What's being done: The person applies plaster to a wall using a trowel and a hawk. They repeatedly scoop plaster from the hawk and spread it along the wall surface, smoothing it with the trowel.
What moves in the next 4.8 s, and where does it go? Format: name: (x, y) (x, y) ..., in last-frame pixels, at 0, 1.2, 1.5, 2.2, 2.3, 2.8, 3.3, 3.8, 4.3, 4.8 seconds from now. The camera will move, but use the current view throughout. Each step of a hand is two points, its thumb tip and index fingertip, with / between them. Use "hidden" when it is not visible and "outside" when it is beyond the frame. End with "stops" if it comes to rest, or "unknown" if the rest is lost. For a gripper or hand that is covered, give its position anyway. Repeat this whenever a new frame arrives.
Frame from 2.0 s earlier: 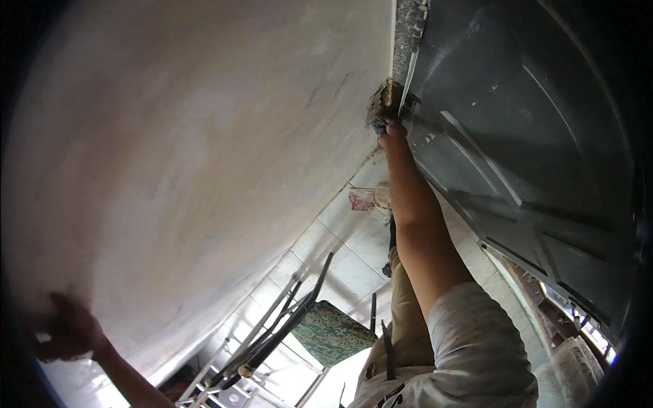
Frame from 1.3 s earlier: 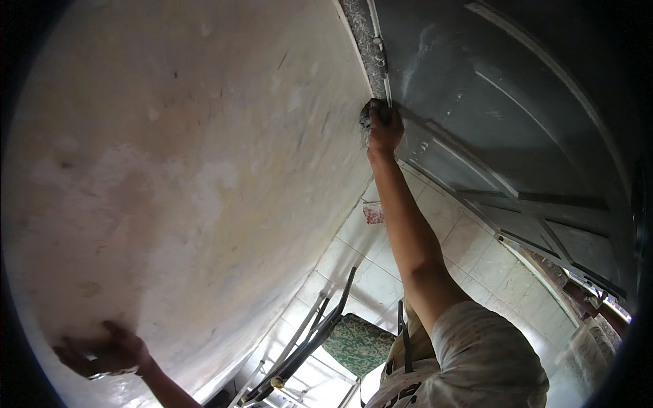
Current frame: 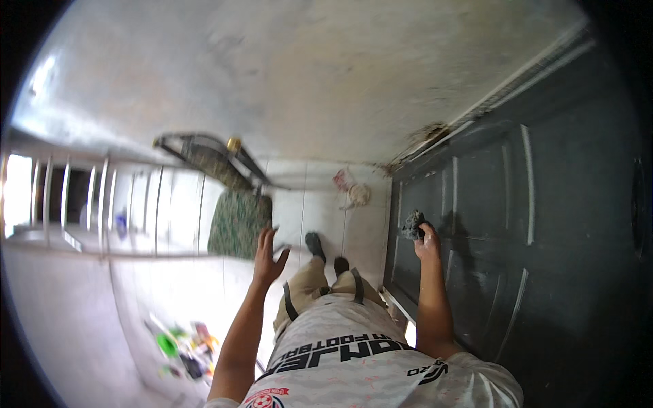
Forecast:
dark wet rag: (413, 224) (163, 345) (139, 345) (141, 362) (150, 359) (177, 341) hidden hidden hidden hidden
left hand: (287, 250)/(275, 230) outside (228, 398)/(236, 399) (209, 385)/(216, 383) (195, 391)/(203, 387) (176, 338)/(183, 332) (173, 339)/(186, 333) (170, 337)/(180, 333) (181, 344)/(188, 339) (204, 302)/(208, 290)
right hand: (420, 225)/(419, 221) (154, 340)/(155, 340) (134, 342)/(137, 343) (139, 362)/(142, 363) (149, 360)/(151, 360) (175, 341)/(175, 341) (185, 334)/(187, 333) (164, 339)/(164, 339) (159, 367)/(162, 366) (214, 396)/(217, 395)

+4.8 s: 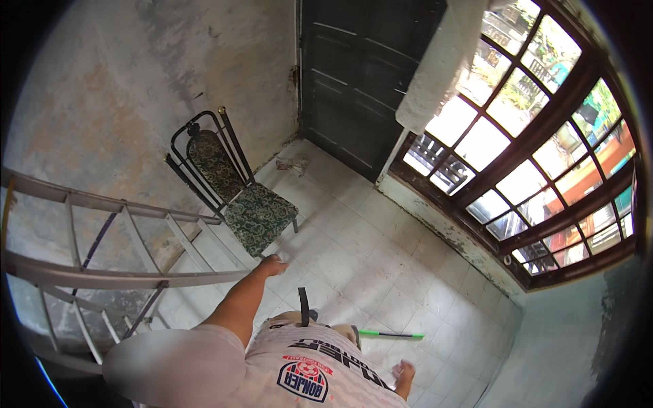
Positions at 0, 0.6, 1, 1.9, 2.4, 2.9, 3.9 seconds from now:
plaster-covered putty knife: (299, 170) (299, 170) (299, 170) (308, 176) (305, 122) (312, 74) (304, 75)
left hand: (286, 272)/(279, 264) (273, 261)/(267, 266) (286, 187)/(280, 184) (284, 192)/(265, 188) (282, 194)/(265, 192) (275, 192)/(263, 186) (279, 193)/(267, 184)
right hand: (401, 361)/(402, 360) (388, 177)/(388, 180) (327, 156)/(328, 159) (308, 182)/(310, 183) (302, 128)/(303, 129) (307, 83)/(310, 80) (300, 83)/(303, 83)

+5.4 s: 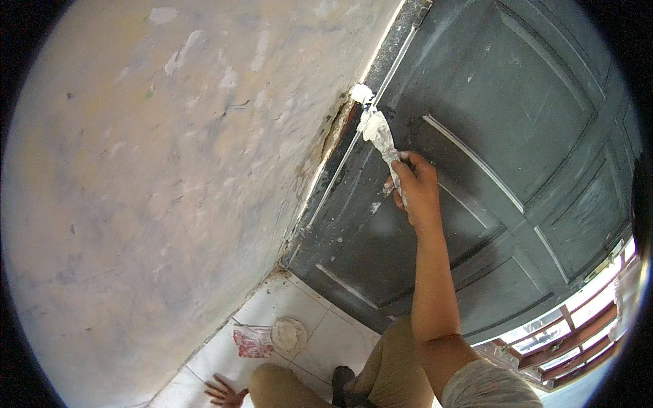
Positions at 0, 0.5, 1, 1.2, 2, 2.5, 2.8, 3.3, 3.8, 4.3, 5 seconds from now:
plaster-covered putty knife: (385, 146) (389, 134) (391, 124) (390, 122) (331, 144) (340, 123) (319, 139) (349, 129) (315, 152) (326, 190) (308, 162)
left hand: (252, 391)/(213, 377) (245, 386)/(215, 376) (247, 387)/(213, 377) (253, 392)/(214, 378) (246, 388)/(217, 375) (243, 387)/(218, 375) stops
right hand: (395, 162)/(392, 159) (400, 148)/(398, 147) (403, 138)/(402, 138) (401, 133)/(402, 132) (296, 184)/(326, 161) (317, 151)/(353, 130) (289, 174)/(324, 154) (344, 155)/(335, 151) (316, 165)/(296, 174) (327, 194)/(313, 205) (297, 166)/(285, 175)

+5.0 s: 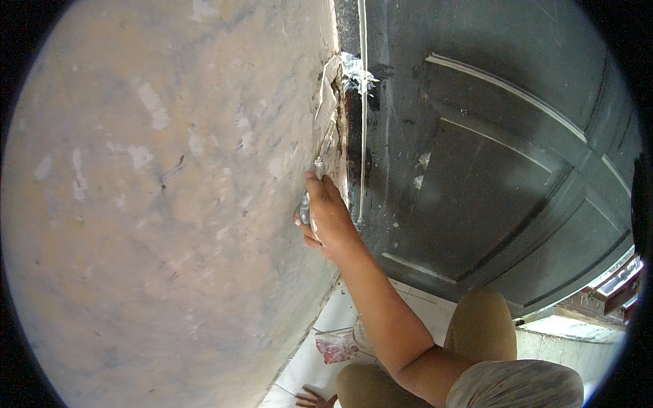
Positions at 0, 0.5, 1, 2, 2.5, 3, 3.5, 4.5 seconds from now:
plaster-covered putty knife: (320, 163) (343, 213) (399, 297) (387, 338) (376, 336) (376, 331) (381, 331) (399, 170)
right hand: (309, 173)/(303, 185) (342, 235)/(334, 239) (409, 310)/(415, 290) (390, 347)/(397, 334) (377, 345)/(388, 331) (377, 340)/(385, 331) (387, 341)/(392, 331) (401, 216)/(411, 196)

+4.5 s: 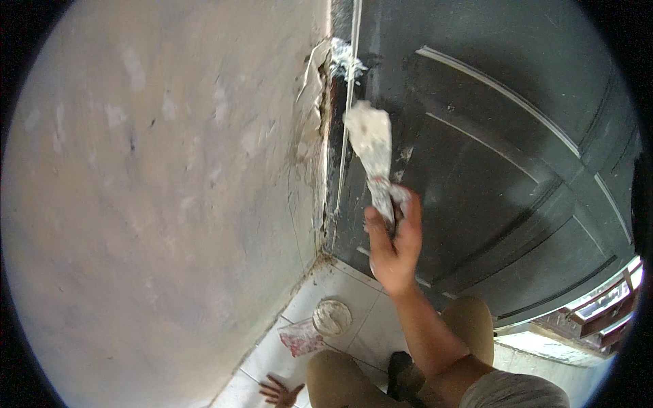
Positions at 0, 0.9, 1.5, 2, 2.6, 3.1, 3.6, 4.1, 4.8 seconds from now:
plaster-covered putty knife: (375, 163) (336, 103) (319, 109) (303, 135) (338, 97) (319, 134) (335, 119) (325, 110) (319, 156)
right hand: (373, 211)/(385, 191) (338, 149)/(350, 125) (296, 165)/(326, 116) (291, 200)/(308, 150) (332, 122)/(344, 89) (325, 163)/(325, 136) (335, 158)/(345, 130) (323, 139)/(331, 115) (318, 180)/(324, 158)

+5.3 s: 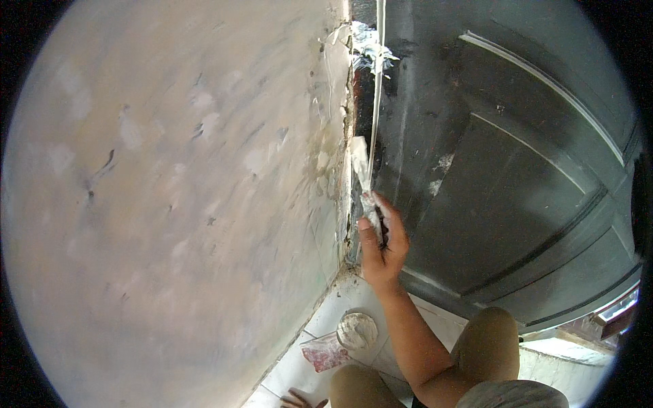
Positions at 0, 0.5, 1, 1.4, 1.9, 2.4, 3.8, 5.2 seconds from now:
plaster-covered putty knife: (365, 184) (377, 185) (360, 155) (347, 141) (339, 156) (342, 228) (396, 308) (365, 341)
right hand: (365, 219)/(377, 194) (382, 220)/(385, 199) (354, 192)/(368, 164) (335, 175)/(352, 149) (325, 196)/(340, 174) (345, 265)/(347, 241) (406, 318)/(409, 312) (374, 345)/(374, 345)

